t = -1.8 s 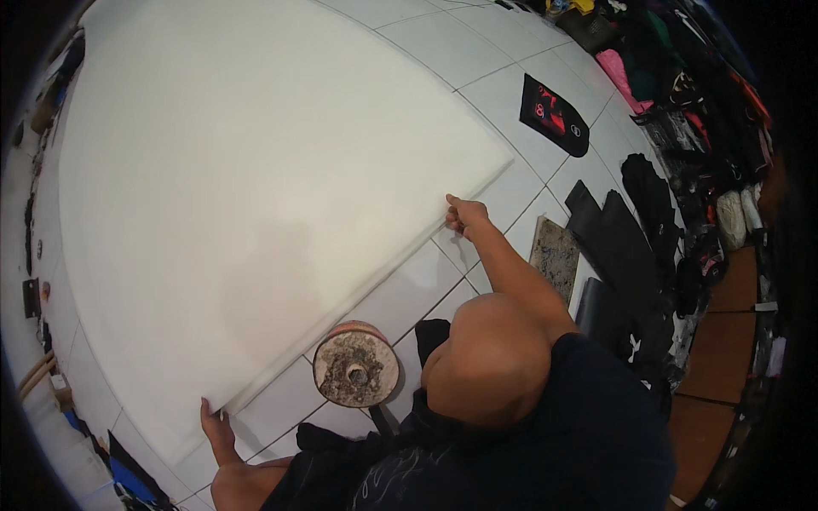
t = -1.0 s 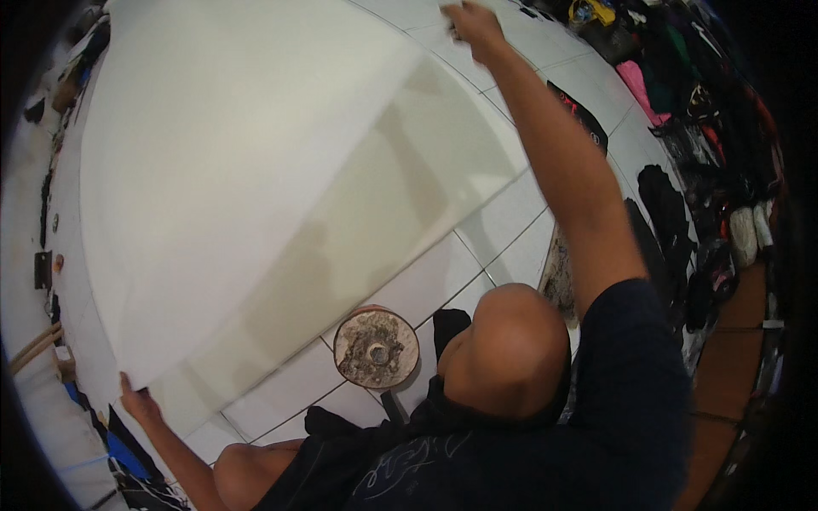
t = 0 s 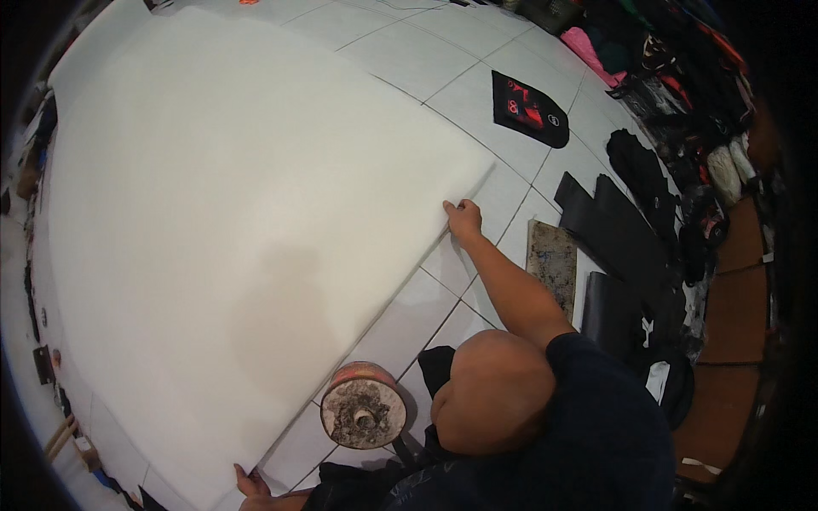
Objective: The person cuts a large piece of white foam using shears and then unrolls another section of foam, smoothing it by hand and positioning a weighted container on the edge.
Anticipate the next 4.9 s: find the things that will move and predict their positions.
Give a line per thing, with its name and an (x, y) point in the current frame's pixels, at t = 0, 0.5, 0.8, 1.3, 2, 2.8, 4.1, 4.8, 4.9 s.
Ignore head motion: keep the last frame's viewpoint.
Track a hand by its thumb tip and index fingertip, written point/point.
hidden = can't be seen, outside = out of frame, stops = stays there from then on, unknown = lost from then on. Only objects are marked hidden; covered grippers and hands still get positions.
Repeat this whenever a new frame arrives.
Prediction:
long white foam sheet on a roll: (236, 211) (243, 214) (237, 218) (245, 206) (242, 220) (251, 205) (213, 327) (161, 347) (160, 376)
left hand: (232, 464)/(239, 457) (227, 466)/(236, 460) (227, 466)/(234, 458) (231, 464)/(233, 459) (223, 473)/(230, 464) (222, 470)/(235, 462) (235, 467)/(242, 463) (161, 507)/(159, 510) (166, 505)/(163, 508)
right hand: (446, 203)/(455, 210) (451, 196)/(455, 211) (460, 199)/(472, 209) (475, 174)/(496, 167) (436, 42)/(439, 47) (482, 162)/(487, 174) (384, 284)/(377, 248) unknown

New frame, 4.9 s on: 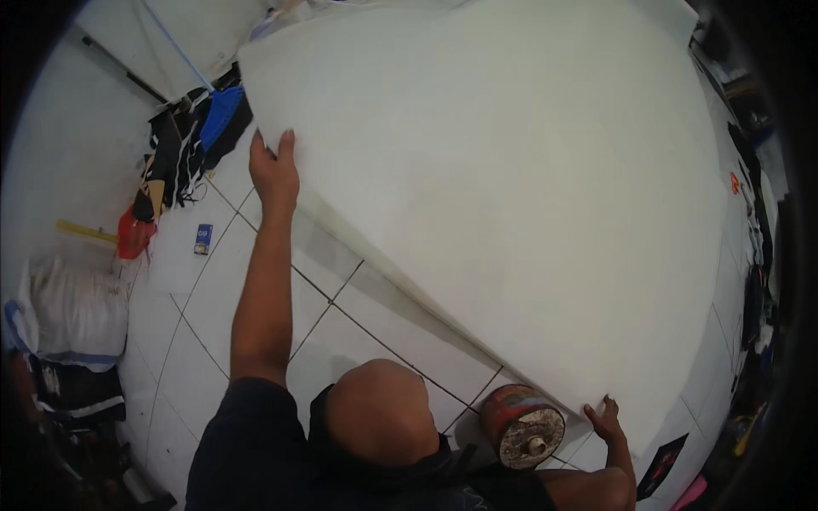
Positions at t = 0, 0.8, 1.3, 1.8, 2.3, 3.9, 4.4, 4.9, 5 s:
long white foam sheet on a roll: (511, 185) (519, 190) (529, 214) (556, 69) stops
red cement-filled can: (523, 427) (523, 427) (523, 427) (523, 427) (500, 419) (516, 326) (516, 326) hidden hidden
left hand: (297, 145)/(284, 135) (308, 201)/(287, 203) (342, 202)/(316, 182) (452, 321)/(476, 268) (440, 315)/(470, 261) (607, 490)/(605, 456) (755, 351)/(739, 345) unknown
right hand: (583, 410)/(607, 398) (585, 404)/(606, 394) (581, 409)/(606, 393) (576, 409)/(600, 395) (503, 454)/(515, 437) unknown

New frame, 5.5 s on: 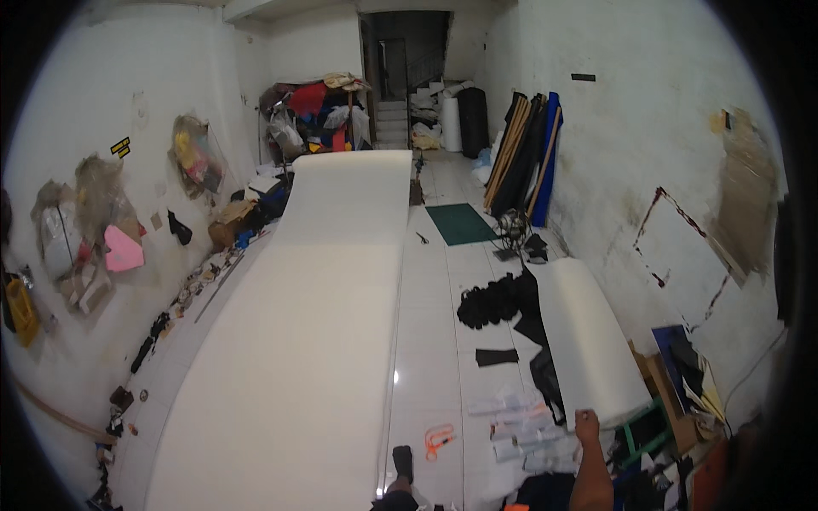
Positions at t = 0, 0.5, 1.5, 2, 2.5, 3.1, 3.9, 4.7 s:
long white foam sheet on a roll: (311, 332) (311, 332) (311, 332) (311, 332) (311, 332) (362, 200) (360, 178) (364, 189)
left hand: outside (356, 304)/(352, 307) (373, 218)/(366, 226) (401, 244)/(401, 251) (372, 172)/(370, 176) (401, 186)/(402, 191) (406, 181)/(407, 186) (422, 172)/(424, 177)
right hand: (574, 420)/(576, 422) (491, 418)/(495, 425) (473, 255)/(476, 259) (475, 199)/(478, 202) (416, 162)/(419, 165) (399, 175)/(401, 178) (406, 158)/(409, 165) (397, 158)/(398, 166)

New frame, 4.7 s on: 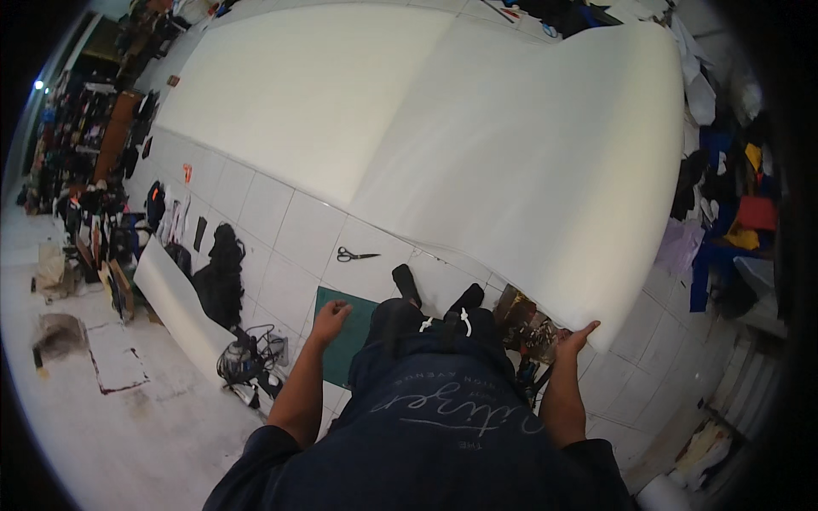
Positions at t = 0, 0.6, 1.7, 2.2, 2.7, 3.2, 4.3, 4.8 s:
long white foam sheet on a roll: (428, 134) (423, 140) (435, 110) (393, 112) (352, 106) stops
left hand: (349, 307)/(344, 305) (290, 356)/(292, 356) (307, 325)/(309, 329) (309, 321)/(308, 323) (283, 346)/(286, 347) (260, 314)/(264, 315) (202, 281)/(204, 289) (275, 176)/(277, 178)
right hand: (599, 322)/(581, 315) (526, 321)/(534, 328) (590, 308)/(585, 314) (587, 290)/(587, 308) (432, 248)/(445, 247) (294, 244)/(307, 234) (279, 273)/(278, 294) (406, 243)/(408, 241)

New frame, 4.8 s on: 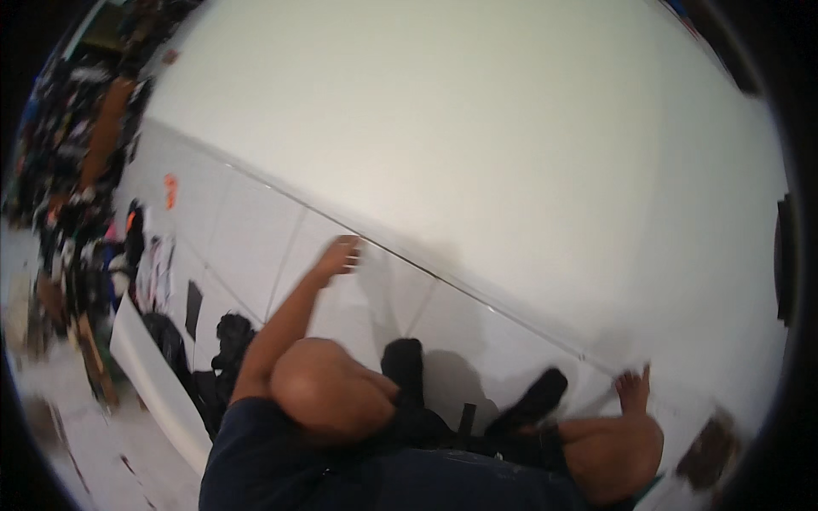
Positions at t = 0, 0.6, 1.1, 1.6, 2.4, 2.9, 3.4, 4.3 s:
long white foam sheet on a roll: (486, 153) (435, 125) (445, 111) (420, 47) (455, 56) (463, 42) (444, 76) (483, 162)
left hand: (343, 244)/(342, 247) (354, 240)/(349, 245) (358, 199)/(351, 204) (308, 105)/(291, 104) (274, 102)/(269, 106) (262, 105)/(238, 111) (257, 135)/(254, 136) (357, 239)/(353, 220)
right hand: (619, 380)/(618, 374) (631, 335)/(620, 347) (612, 349)/(623, 339) (718, 300)/(705, 288) unknown

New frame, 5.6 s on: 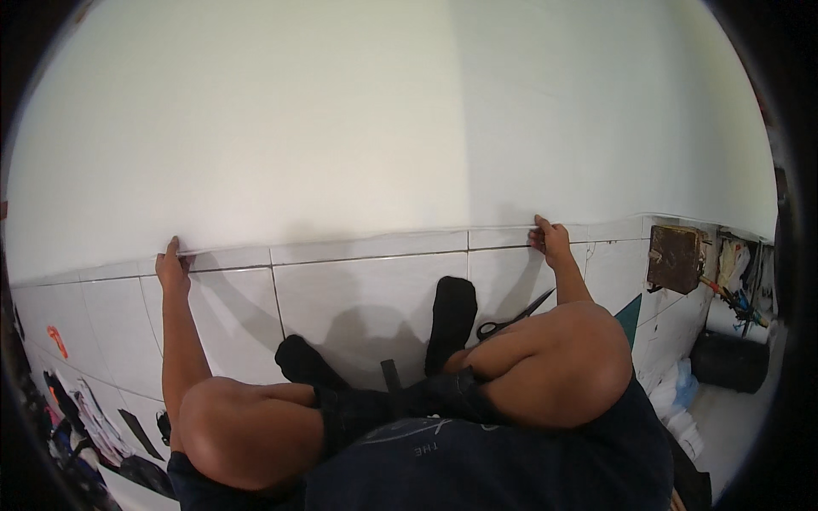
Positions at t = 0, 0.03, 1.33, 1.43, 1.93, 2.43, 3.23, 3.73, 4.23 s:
long white foam sheet on a roll: (383, 109) (383, 107) (254, 84) (277, 58) (249, 102) (305, 94) (338, 30) stops
left hand: (174, 237)/(174, 245) (173, 237)/(173, 246) (191, 244)/(176, 254) (193, 228)/(167, 239) (265, 227)/(232, 203) (359, 55)/(336, 32) (398, 58)/(371, 38) (388, 71)/(362, 48) outside
right hand: (535, 215)/(538, 225) (534, 215)/(537, 226) (551, 209)/(546, 220) (558, 212)/(558, 224) (498, 125)/(503, 105) (492, 124)/(498, 105) (495, 147)/(499, 136) outside outside

